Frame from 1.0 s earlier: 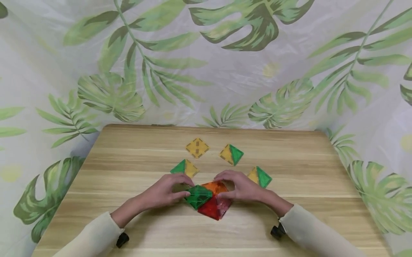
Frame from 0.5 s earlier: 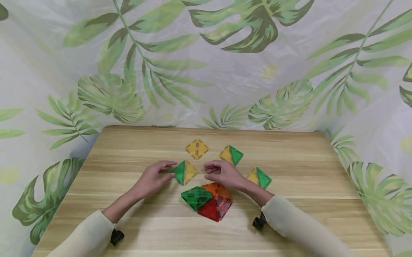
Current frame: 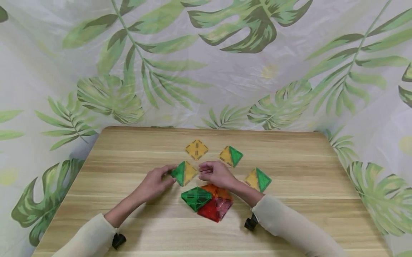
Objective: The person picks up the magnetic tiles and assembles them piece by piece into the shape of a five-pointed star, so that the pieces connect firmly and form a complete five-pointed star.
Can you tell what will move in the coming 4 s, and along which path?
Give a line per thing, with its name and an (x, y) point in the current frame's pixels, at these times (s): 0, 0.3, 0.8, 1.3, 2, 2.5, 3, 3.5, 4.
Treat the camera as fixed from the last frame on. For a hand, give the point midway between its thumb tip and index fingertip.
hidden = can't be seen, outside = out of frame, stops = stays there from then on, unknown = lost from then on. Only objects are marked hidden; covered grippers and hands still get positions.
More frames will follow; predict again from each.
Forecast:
green and yellow triangle tile pair: (184, 173) (185, 174) (186, 175) (189, 172) (202, 169) (208, 176) (208, 179) stops
left hand: (169, 172) (171, 172) (172, 171) (177, 166) (189, 166) (195, 175) (195, 177) (195, 179) (196, 169)
right hand: (192, 171) (190, 171) (190, 172) (192, 168) (205, 165) (208, 172) (208, 175) (206, 177) (205, 185)

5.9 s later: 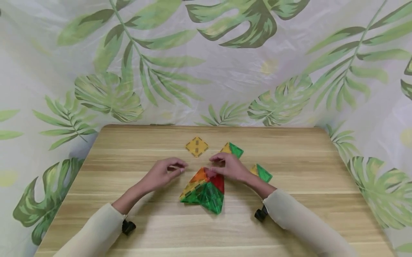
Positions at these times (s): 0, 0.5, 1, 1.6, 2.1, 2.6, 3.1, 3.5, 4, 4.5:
yellow triangle tile pair: (197, 146) (197, 146) (197, 146) (197, 149) (197, 150) (196, 153) (194, 161) (194, 167) (195, 169) (194, 175)
left hand: (179, 168) (179, 146) (181, 147) (183, 147) (183, 148) (182, 150) (179, 160) (180, 166) (181, 169) (180, 174)
right hand: (202, 164) (198, 148) (198, 147) (197, 147) (197, 147) (196, 149) (193, 155) (191, 160) (190, 162) (186, 166)

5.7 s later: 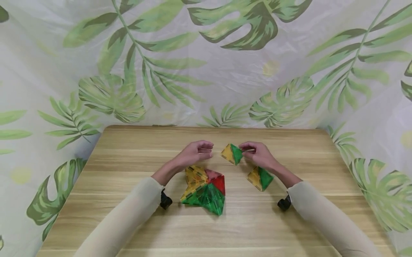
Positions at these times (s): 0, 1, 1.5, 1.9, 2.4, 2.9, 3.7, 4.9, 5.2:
green and yellow triangle tile pair: (232, 153) (231, 154) (232, 155) (230, 156) (228, 159) (226, 155) (216, 163) (215, 169) (210, 168)
left hand: (205, 149) (215, 152) (216, 151) (215, 150) (215, 152) (212, 151) (203, 156) (200, 163) (208, 153)
right hand: (233, 150) (234, 152) (232, 154) (230, 153) (227, 154) (227, 152) (218, 163) (212, 167) (222, 164)

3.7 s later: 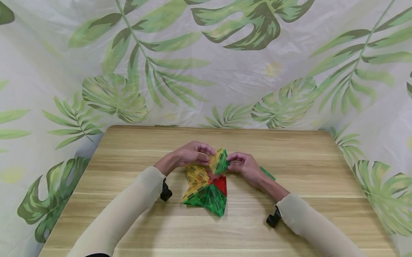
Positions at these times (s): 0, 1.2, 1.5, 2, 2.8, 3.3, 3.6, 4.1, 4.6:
green and yellow triangle tile pair: (218, 162) (217, 168) (210, 167) stops
green and yellow triangle tile pair: (266, 175) (266, 175) (266, 175) (266, 175) (266, 175) (257, 177) (257, 178) (256, 181) (253, 175)
left hand: (205, 157) (202, 164) (210, 153) (237, 167) (245, 181) (247, 182) (248, 181) (248, 180) (242, 172)
right hand: (219, 164) (214, 167) (223, 164) (250, 166) (267, 176) (262, 178) (262, 179) (259, 179) (257, 175)

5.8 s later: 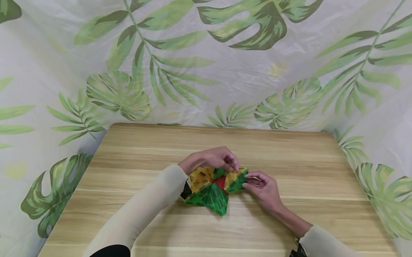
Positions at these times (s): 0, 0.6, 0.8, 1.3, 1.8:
right hand: (236, 181) (230, 179) (229, 179) (228, 179) (227, 184)

